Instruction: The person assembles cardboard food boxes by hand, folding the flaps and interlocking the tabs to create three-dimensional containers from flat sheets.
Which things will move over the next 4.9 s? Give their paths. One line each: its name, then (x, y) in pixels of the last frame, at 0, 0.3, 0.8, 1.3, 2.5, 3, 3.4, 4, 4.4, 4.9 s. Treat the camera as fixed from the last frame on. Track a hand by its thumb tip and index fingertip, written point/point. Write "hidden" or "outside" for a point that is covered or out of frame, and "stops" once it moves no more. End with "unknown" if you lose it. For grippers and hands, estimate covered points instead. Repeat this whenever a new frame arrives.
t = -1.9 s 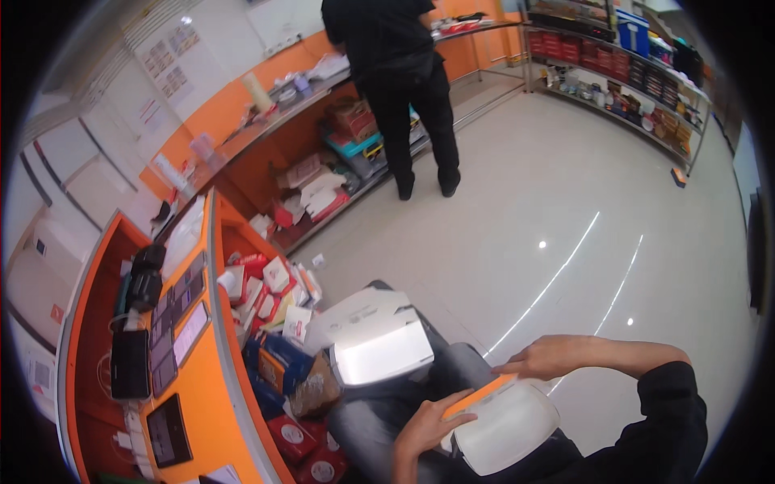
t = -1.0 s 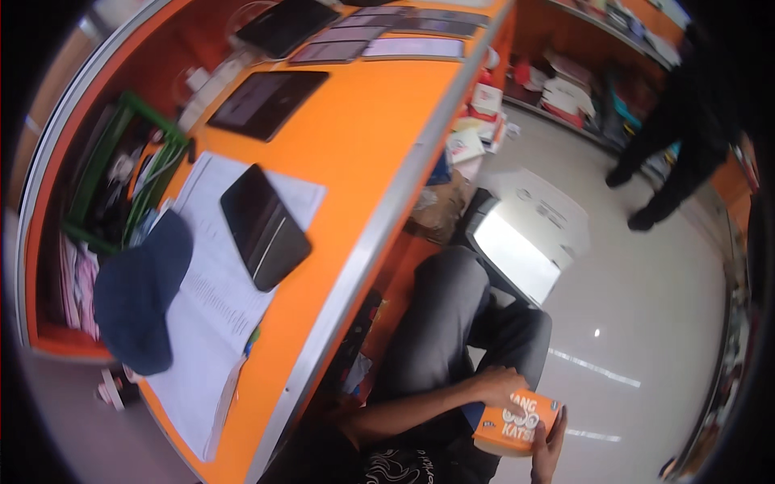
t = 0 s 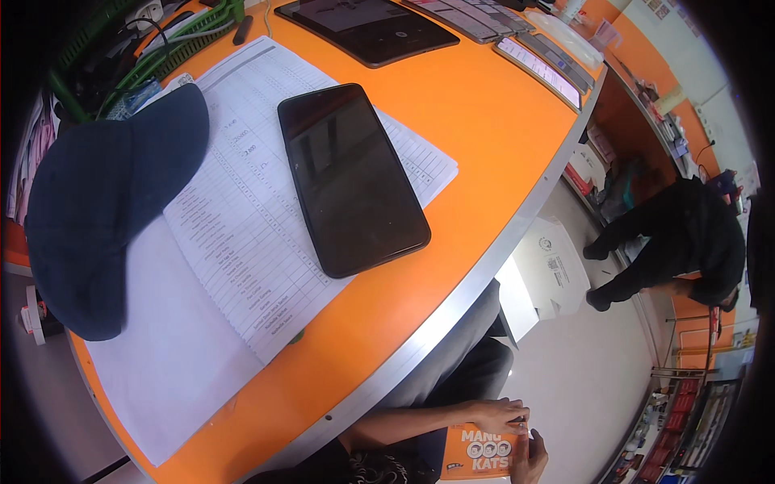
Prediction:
orange and blue cardboard food box: (482, 449) (481, 448) (474, 447) (553, 446) (529, 441) (548, 428) (539, 445) (590, 431) (594, 433) (591, 416)
left hand: (524, 432)/(519, 423) (524, 430)/(524, 420) (517, 436)/(523, 425) (509, 449)/(526, 425) (519, 426)/(534, 401) (510, 401)/(514, 392) (504, 396)/(512, 377) (511, 414)/(533, 377) (512, 422)/(531, 381) (506, 443)/(532, 375)
right hand: (524, 436)/(529, 431) (526, 434)/(522, 434) (526, 435)/(519, 436) (515, 444)/(523, 444) (514, 447)/(524, 424) (534, 429)/(539, 427) (505, 412)/(518, 398) (519, 402)/(545, 389) (514, 409)/(550, 401) (520, 425)/(550, 404)

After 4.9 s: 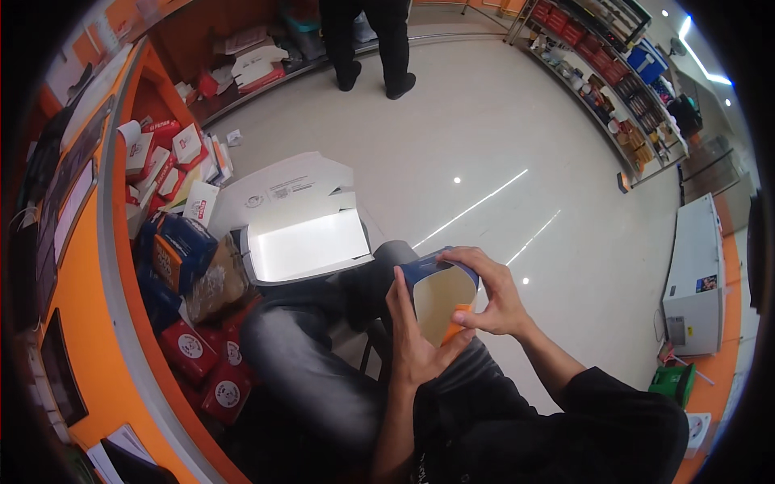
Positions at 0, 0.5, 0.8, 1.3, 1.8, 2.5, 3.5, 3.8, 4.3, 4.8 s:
orange and blue cardboard food box: (442, 302) (444, 306) (443, 308) (438, 303) (447, 303) (441, 314) (606, 169) stops
left hand: (472, 329)/(395, 272) (479, 325)/(411, 272) (458, 316)/(406, 277) (433, 302)/(411, 271) (435, 298)/(427, 272) (409, 301)/(399, 286) (333, 284)/(317, 251) (272, 260)/(249, 260) (234, 248)/(233, 248) (236, 237)/(236, 241)
right hand: (449, 318)/(446, 257) (439, 309)/(438, 255) (426, 310)/(425, 246) (443, 265)/(426, 239) (471, 259)/(451, 236) (480, 279)/(465, 265) (377, 234)/(392, 216) (350, 241)/(368, 219) (342, 253)/(355, 229) (335, 260)/(346, 238)

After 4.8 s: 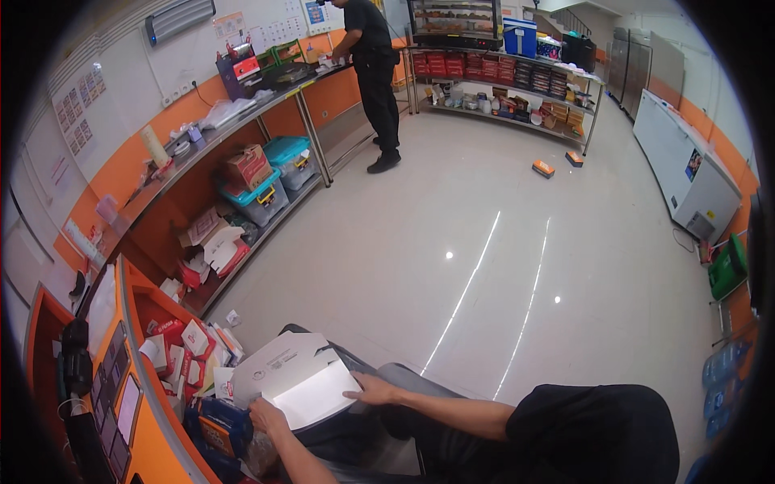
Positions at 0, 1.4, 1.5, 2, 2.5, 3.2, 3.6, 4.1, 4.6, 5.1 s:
orange and blue cardboard food box: (300, 380) (298, 361) (302, 354) (345, 337) (406, 281) (405, 363) (382, 404) (377, 400) (365, 407) (363, 404)
left hand: (259, 406)/(261, 408) (269, 390)/(256, 394) (271, 376)/(261, 384) (274, 388)/(264, 385) (284, 379)/(264, 379) (395, 377)/(367, 375) (416, 367)/(418, 370) (391, 377)/(391, 375) (388, 379)/(390, 383) (384, 379)/(386, 385)
right hand: (342, 396)/(346, 375) (346, 374)/(343, 362) (351, 368)/(346, 355) (395, 340)/(387, 330) (436, 327)/(424, 313) (454, 346)/(450, 324) (434, 390)/(426, 376) (433, 411)/(432, 360) (434, 432)/(410, 405) (424, 407)/(405, 392)

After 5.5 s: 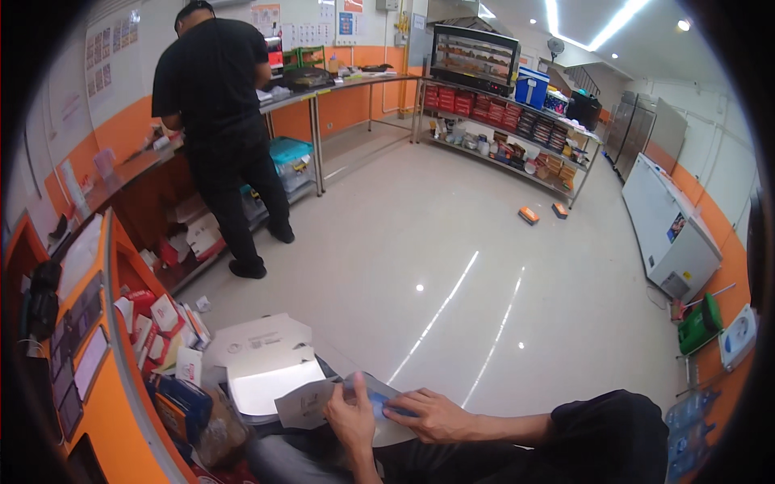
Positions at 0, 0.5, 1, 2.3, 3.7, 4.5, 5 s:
orange and blue cardboard food box: (345, 407) (358, 411) (352, 408) (350, 399) (386, 402) (389, 399) (386, 404)
left hand: (360, 379)/(358, 394) (392, 392)/(390, 391) (377, 393)/(384, 391) (363, 395)/(370, 388) (440, 394)/(434, 387) (442, 396)/(438, 384) (440, 387)/(436, 378)
right hand: (417, 428)/(389, 411) (416, 416)/(398, 398) (406, 428)/(407, 397) (398, 425)/(384, 410) (430, 369)/(435, 365) (427, 381)/(431, 379) (429, 380)/(426, 378)

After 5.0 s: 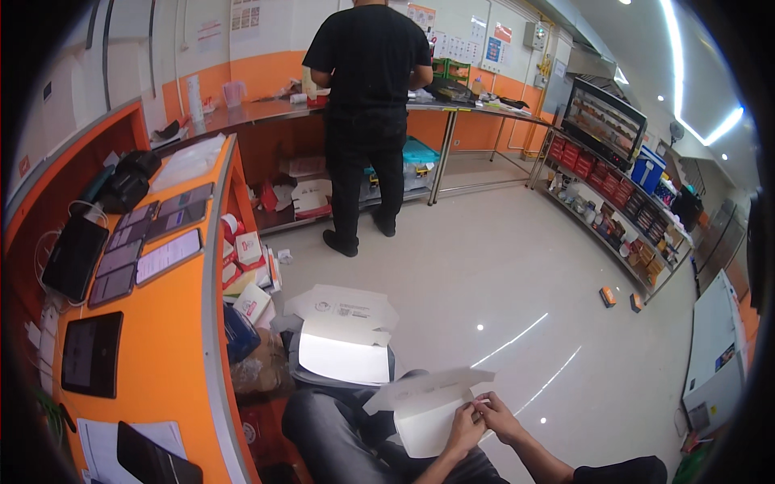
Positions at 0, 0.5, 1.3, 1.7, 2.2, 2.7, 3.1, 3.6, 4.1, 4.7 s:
orange and blue cardboard food box: (430, 409) (479, 386) (490, 354) (497, 369) (485, 375) (503, 387) (495, 412) (483, 433) (473, 436) (481, 433)
left hand: (485, 413)/(485, 404) (405, 372)/(409, 355) (443, 359)/(450, 360) (444, 360)/(451, 373) (445, 361)/(441, 357) (443, 362)/(443, 352) (438, 372)/(460, 372) (473, 400)/(484, 388) (484, 409)/(478, 405) (471, 400)/(468, 400)
right hand: (479, 403)/(475, 400) (507, 370)/(491, 380) (538, 333)/(529, 341) (529, 340)/(531, 328) (536, 349)/(523, 352) (562, 341)/(536, 346) (530, 374)/(541, 386) (510, 390)/(499, 379) (497, 409)/(477, 401) (501, 398)/(492, 392)

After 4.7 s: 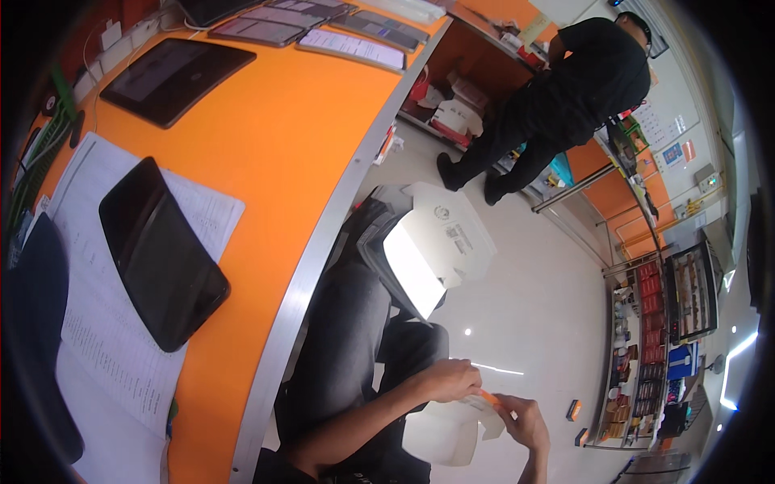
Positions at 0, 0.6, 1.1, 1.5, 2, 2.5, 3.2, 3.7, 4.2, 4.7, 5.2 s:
orange and blue cardboard food box: (458, 423) (454, 427) (459, 402) (456, 409) (451, 418) (458, 424) (457, 423) (473, 404) (488, 395) (484, 407) (470, 413)
left hand: (480, 391)/(472, 389) (439, 419)/(473, 401) (432, 374)/(454, 367) (452, 414)/(431, 387) (456, 415)/(440, 388) (498, 395)/(490, 376) (500, 391)/(492, 376) (500, 372)/(496, 358) (500, 369)/(494, 351) (499, 376)/(499, 349) (496, 378)/(499, 374)
right hand: (498, 409)/(496, 398) (508, 427)/(497, 408) (509, 415)/(503, 403) (485, 428)/(483, 416) (476, 416)/(469, 405) (487, 407)/(503, 380) (507, 393)/(496, 384) (515, 388)/(522, 379) (528, 382)/(525, 379) (511, 381)/(507, 366) (498, 388)/(496, 375)

